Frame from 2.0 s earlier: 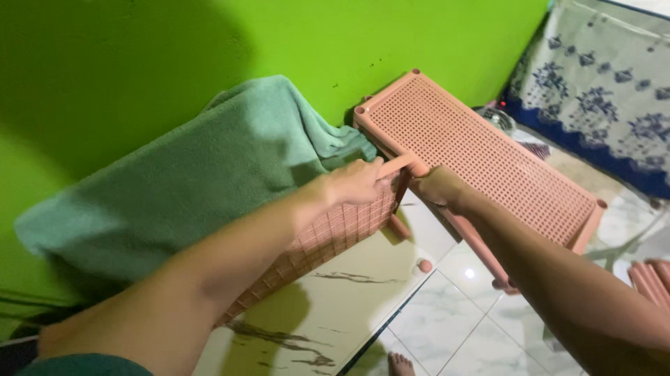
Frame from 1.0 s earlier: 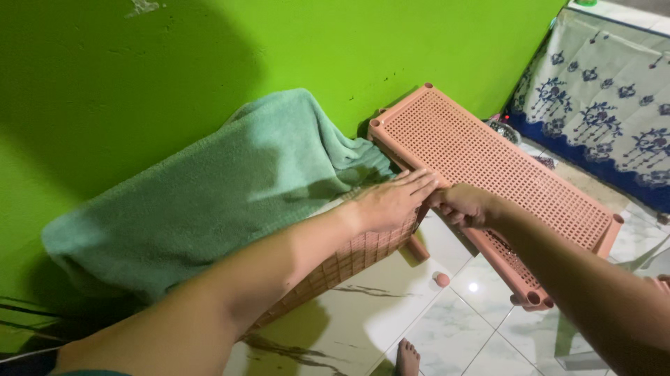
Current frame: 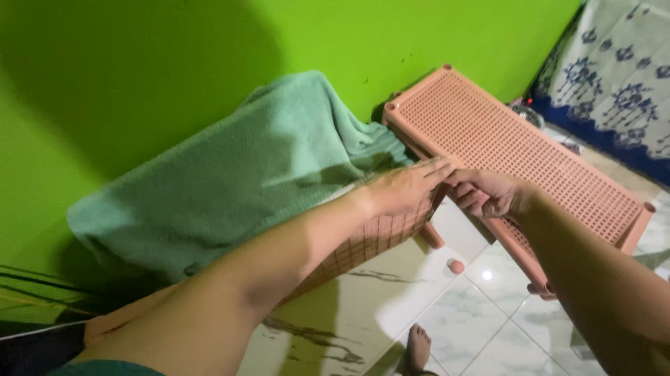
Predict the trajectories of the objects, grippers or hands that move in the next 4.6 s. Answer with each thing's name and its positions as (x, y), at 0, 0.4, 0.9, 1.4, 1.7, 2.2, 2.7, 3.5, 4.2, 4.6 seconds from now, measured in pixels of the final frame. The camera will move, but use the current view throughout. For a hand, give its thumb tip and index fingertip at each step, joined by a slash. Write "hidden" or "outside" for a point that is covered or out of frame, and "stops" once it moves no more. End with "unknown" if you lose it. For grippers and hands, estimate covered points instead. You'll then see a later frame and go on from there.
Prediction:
pink perforated plastic shelf panel: (309, 261) (301, 256) (306, 260) (301, 271) (300, 270) (306, 263) (309, 249) (313, 252) (316, 247) (308, 258)
short pink plastic rack foot: (433, 238) (437, 233) (437, 227) (433, 230) (427, 232) (437, 225) (441, 223) (442, 224) (443, 230) (447, 239)
left hand: (416, 188)/(450, 163) (407, 192)/(449, 162) (409, 191)/(452, 160) (407, 193)/(449, 163) (406, 191)/(444, 162) (418, 191)/(448, 160) (434, 186)/(461, 154) (434, 183)/(461, 168) (438, 177)/(470, 168) (432, 190)/(463, 159)
right hand: (444, 176)/(457, 184) (442, 185)/(447, 193) (443, 189)/(444, 200) (450, 177)/(463, 183) (443, 183)/(449, 191) (448, 184)/(447, 193) (444, 181)/(452, 192) (443, 186)/(446, 196) (443, 182)/(454, 188) (440, 183)/(444, 193)

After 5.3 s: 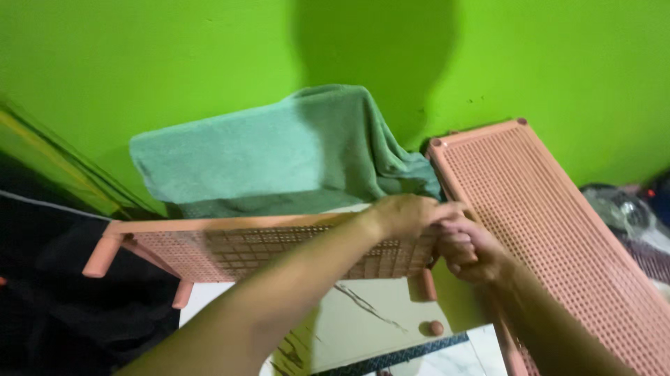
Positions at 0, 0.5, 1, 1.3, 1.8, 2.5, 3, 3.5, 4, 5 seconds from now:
pink perforated plastic shelf panel: (283, 251) (272, 257) (270, 252) (270, 251) (269, 249) (265, 247) (266, 240) (271, 237) (273, 240) (280, 236)
short pink plastic rack foot: (461, 238) (454, 259) hidden hidden hidden hidden hidden hidden hidden hidden
short pink plastic rack foot: (428, 287) (426, 300) (420, 292) (420, 290) (421, 292) (415, 277) (411, 270) (407, 268) (407, 268) (456, 283)
left hand: (429, 219)/(460, 208) (424, 224)/(458, 211) (425, 219)/(460, 209) (429, 219)/(467, 216) (426, 229)/(462, 220) (412, 201)/(445, 196) (409, 200)/(447, 190) (400, 205)/(435, 192) (406, 202)/(423, 183) (425, 200)/(434, 179)
right hand: (443, 220)/(452, 228) (429, 225)/(445, 237) (442, 222)/(449, 195) (444, 232)/(447, 199) (431, 235)/(428, 244) (420, 279)/(435, 286) (428, 304)/(433, 294) (429, 303)/(431, 292) (419, 297)/(436, 280) (437, 277)/(448, 283)

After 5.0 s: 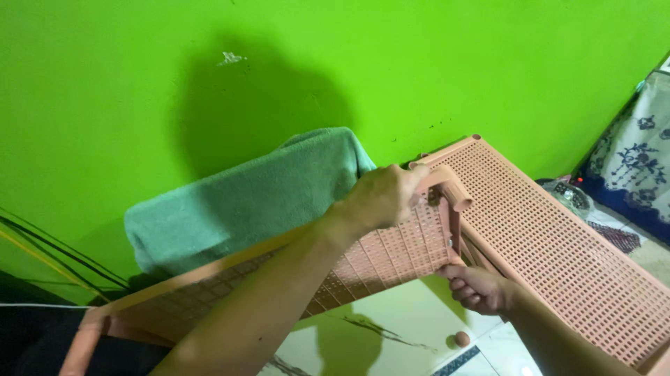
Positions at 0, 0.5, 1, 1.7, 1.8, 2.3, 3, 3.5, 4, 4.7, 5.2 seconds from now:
short pink plastic rack foot: (461, 272) (451, 269) (440, 267) (442, 270) (442, 268) (444, 261) (444, 243) (441, 243) (439, 242) (449, 249) (443, 244)
left hand: (421, 198)/(422, 180) (391, 197)/(407, 181) (385, 194)/(398, 181) (389, 194)/(400, 178) (389, 195)/(401, 176) (404, 193)/(412, 172) (400, 171)/(423, 153) stops
right hand: (443, 271)/(454, 273) (439, 264)/(447, 272) (444, 246)/(437, 264) (429, 260)/(421, 267) (436, 263)/(434, 262) (437, 254)/(446, 260) (433, 250)/(440, 250) (424, 246)/(423, 250) (450, 227)/(433, 231) (455, 230)/(435, 237) (438, 236)/(449, 245)

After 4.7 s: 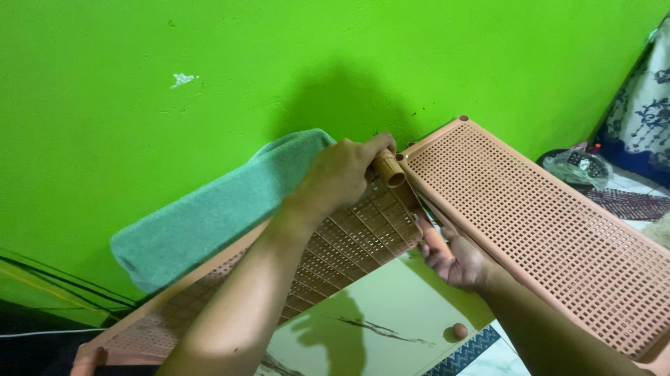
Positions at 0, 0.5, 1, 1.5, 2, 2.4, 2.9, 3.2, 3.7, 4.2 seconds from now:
pink perforated plastic shelf panel: (274, 272) (275, 278) (281, 266) (247, 253) (187, 301) (165, 337) (160, 326) (190, 302) (194, 298) (210, 279)
short pink plastic rack foot: (439, 245) (433, 240) (436, 223) hidden hidden hidden hidden hidden hidden (292, 97)
left hand: (366, 165)/(390, 148) (369, 169)/(392, 150) (370, 152)/(394, 138) (210, 63)/(216, 40) outside outside outside outside (212, 136)/(207, 86) (227, 121)/(220, 57)
right hand: (445, 225)/(423, 233) (427, 232)/(440, 240) (427, 234)/(440, 234) (385, 127)/(400, 108) (305, 84)/(313, 37) (209, 96)/(204, 61) (211, 133)/(201, 85) (223, 141)/(201, 86) (239, 122)/(248, 87) (285, 78)/(263, 113)

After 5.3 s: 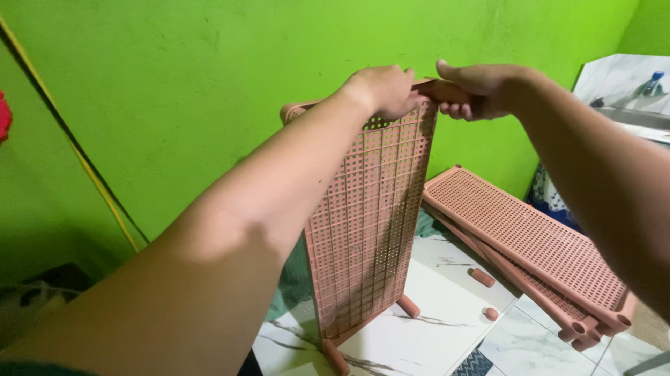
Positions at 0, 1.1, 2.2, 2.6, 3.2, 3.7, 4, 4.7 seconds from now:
short pink plastic rack foot: (452, 93) (449, 89) (448, 95) (449, 94) (440, 88) (436, 90) (440, 86) (448, 89)
left hand: (422, 103)/(401, 86) (422, 99)/(400, 83) (414, 104)/(395, 87) (343, 109)/(334, 100) (384, 125)/(371, 94) (382, 119)/(369, 94) (409, 100)/(380, 93) (399, 110)/(380, 98)
right hand: (443, 66)/(425, 101) (435, 64)/(432, 103) (432, 78)/(436, 112) (430, 86)/(457, 115) (440, 63)/(421, 96) (421, 93)/(443, 110) (427, 70)/(428, 106) (422, 91)/(432, 98)

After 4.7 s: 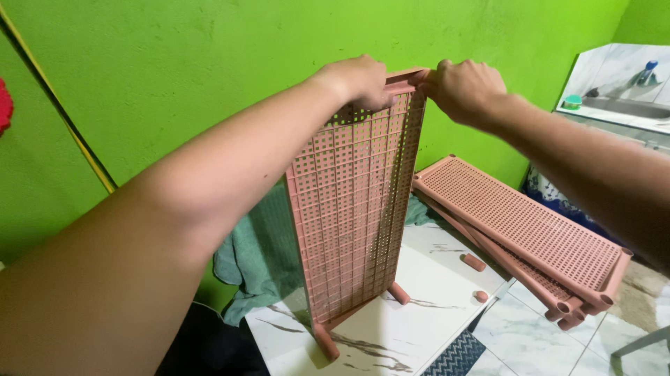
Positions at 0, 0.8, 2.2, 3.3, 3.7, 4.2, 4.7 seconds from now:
short pink plastic rack foot: (440, 84) (432, 83) (425, 85) (423, 88) (428, 87) (425, 89) (428, 110)
right hand: (415, 86)/(425, 93) (409, 79)/(438, 97) (399, 74)/(413, 102) (412, 89)/(425, 100) (413, 65)/(404, 95) (414, 92)/(419, 98) (418, 105)/(425, 127)

